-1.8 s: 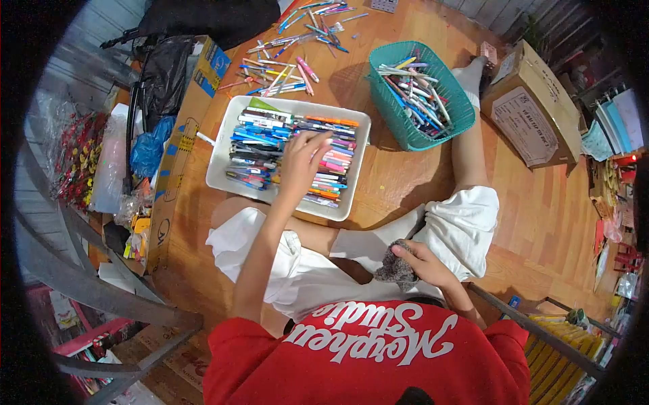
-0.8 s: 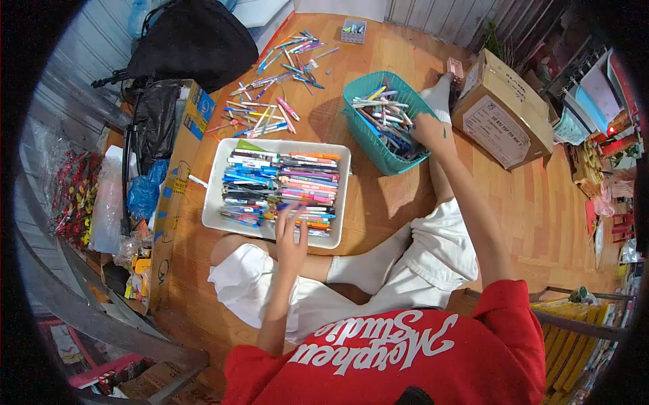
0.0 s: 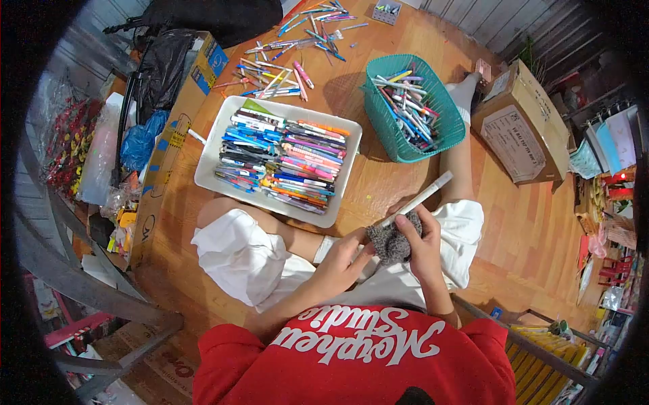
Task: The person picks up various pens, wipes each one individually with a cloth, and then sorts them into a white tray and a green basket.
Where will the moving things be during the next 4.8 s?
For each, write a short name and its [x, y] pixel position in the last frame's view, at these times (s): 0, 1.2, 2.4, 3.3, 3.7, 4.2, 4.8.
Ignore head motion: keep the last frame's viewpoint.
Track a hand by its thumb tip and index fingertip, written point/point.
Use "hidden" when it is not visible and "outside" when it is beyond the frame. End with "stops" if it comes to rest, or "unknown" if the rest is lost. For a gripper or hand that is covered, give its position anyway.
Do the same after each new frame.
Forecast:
gray cloth: [391, 240] [367, 217] [349, 274] [368, 270] [410, 241] [419, 194] [426, 136]
white pen: [414, 204] [384, 214] [344, 236] hidden hidden hidden hidden
left hand: [374, 243]/[375, 241] [361, 251]/[365, 267] [324, 229]/[335, 230] [318, 152]/[331, 142] [327, 146]/[330, 135] [277, 171]/[281, 162] [291, 175]/[295, 168]
right hand: [396, 218]/[393, 212] [376, 222]/[375, 208] [356, 269]/[342, 258] [368, 266]/[368, 264] [412, 239]/[414, 229] [424, 128]/[431, 123] [424, 140]/[430, 130]

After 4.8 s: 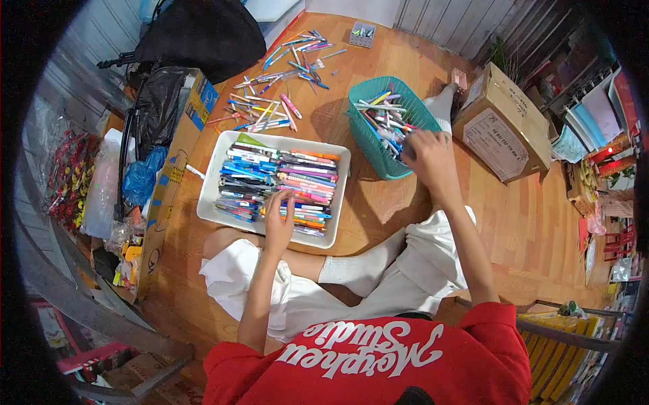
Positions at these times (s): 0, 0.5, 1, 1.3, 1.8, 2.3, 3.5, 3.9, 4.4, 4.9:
gray cloth: [409, 151] [391, 210] [369, 219] [347, 234] [356, 238] [353, 259] [367, 216] [362, 218] [397, 200] [441, 216]
white pen with pink cap: hidden [362, 202] [380, 215] [369, 209] [378, 209] [352, 246] [370, 239] [371, 244] [372, 249] hidden
left hand: [290, 201]/[292, 194] [342, 233]/[341, 240] [357, 257]/[359, 265] [352, 253]/[360, 268] [356, 252]/[362, 269] [307, 254]/[317, 247] [360, 245]/[345, 229] [353, 244]/[345, 233] [365, 263]/[358, 250] [317, 172]/[324, 164]
right hand: [407, 155]/[411, 145] [387, 210]/[387, 195] [382, 208]/[368, 204] [373, 230]/[352, 223] [368, 233]/[360, 225] [351, 255]/[341, 254] [371, 217]/[366, 206] [389, 228]/[360, 216] [412, 188]/[405, 184] [454, 209]/[451, 202]

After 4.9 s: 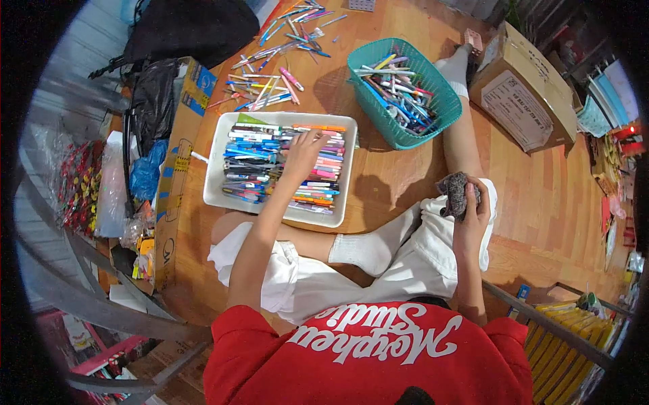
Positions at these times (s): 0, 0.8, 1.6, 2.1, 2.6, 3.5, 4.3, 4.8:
gray cloth: [456, 194] hidden [435, 210] [389, 207] [386, 196] [361, 224] [338, 244] [365, 238]
pale blue and white pen: hidden hidden [380, 213] [397, 215] [379, 229] [371, 207] [294, 219] [308, 222]
left hand: [320, 147]/[327, 138] [282, 193]/[284, 184] [344, 231]/[344, 218] [380, 253]/[381, 263] [370, 255]/[368, 268] [351, 264]/[354, 263] [276, 216]/[292, 212] [278, 215]/[290, 207]
right hand: [470, 186]/[467, 178] [400, 118]/[411, 108] [424, 208]/[424, 191] [402, 197]/[386, 199] [395, 191]/[381, 189] [366, 225]/[357, 225] [337, 258]/[338, 239] [352, 235]/[357, 237]

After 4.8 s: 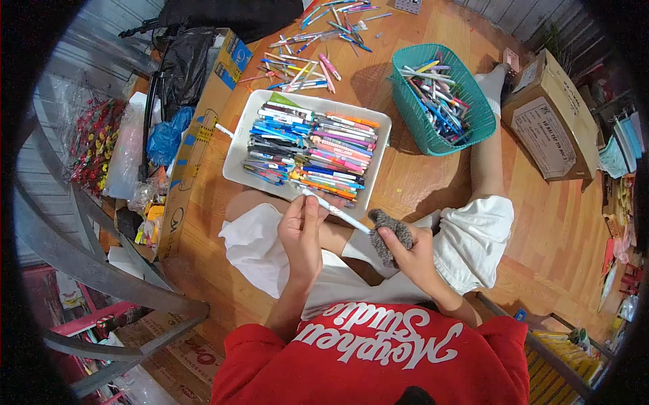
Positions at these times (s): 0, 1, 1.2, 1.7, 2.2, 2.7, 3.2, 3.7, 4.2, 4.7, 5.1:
gray cloth: [391, 237] [482, 124] [446, 121] [458, 104] [398, 234] [390, 227] [398, 219] [400, 216] [428, 198] [467, 202] [459, 196]
bright blue pen: hidden hidden hidden hidden [381, 217] [383, 230] [336, 214] [415, 186] [399, 232] hidden hidden
left hand: [310, 200]/[321, 194] [356, 168]/[350, 145] [358, 170]/[350, 144] [351, 164]/[348, 148] [382, 213]/[389, 198] [377, 218]/[384, 202] [330, 198]/[345, 189] [386, 247]/[392, 257] [381, 253]/[381, 260] [296, 165]/[302, 159] [316, 146]/[318, 138]
right hand: [380, 233]/[382, 234] [480, 131]/[485, 115] [449, 120]/[453, 109] [452, 110]/[462, 104] [386, 250]/[385, 236] [384, 229]/[369, 227] [400, 235]/[396, 217] [402, 212]/[395, 207] [432, 190]/[426, 184] [475, 193]/[471, 189] [465, 189]/[463, 185]

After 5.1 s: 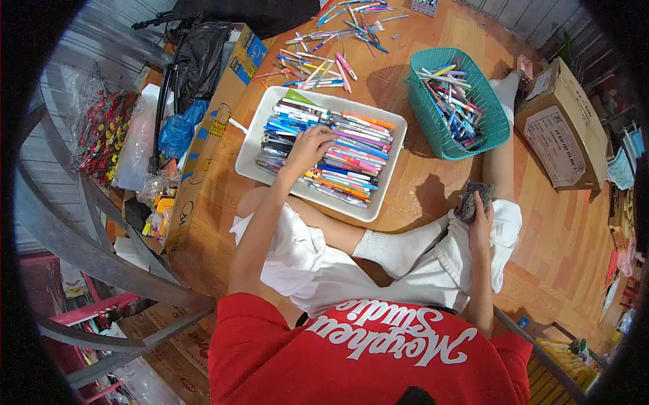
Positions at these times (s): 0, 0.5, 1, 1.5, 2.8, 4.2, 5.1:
left hand: [332, 145]/[334, 137] [289, 149]/[292, 142] [307, 151]/[307, 146] [283, 156]/[277, 144] [306, 163]/[303, 149] [301, 149]/[316, 132] [317, 139]/[324, 123]

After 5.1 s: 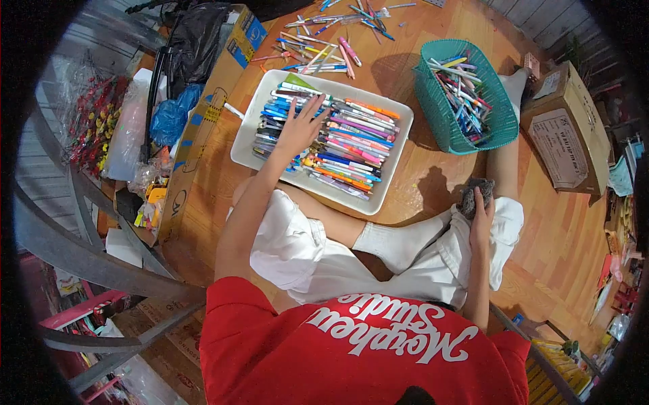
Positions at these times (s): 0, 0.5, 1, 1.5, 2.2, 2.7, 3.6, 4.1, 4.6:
left hand: [318, 126]/[327, 110] [321, 120]/[330, 106] [319, 115]/[332, 101] [319, 117]/[329, 105] [318, 114]/[326, 104] [323, 111]/[330, 99] [317, 119]/[326, 108] [316, 123]/[321, 112] [319, 127]/[322, 116]

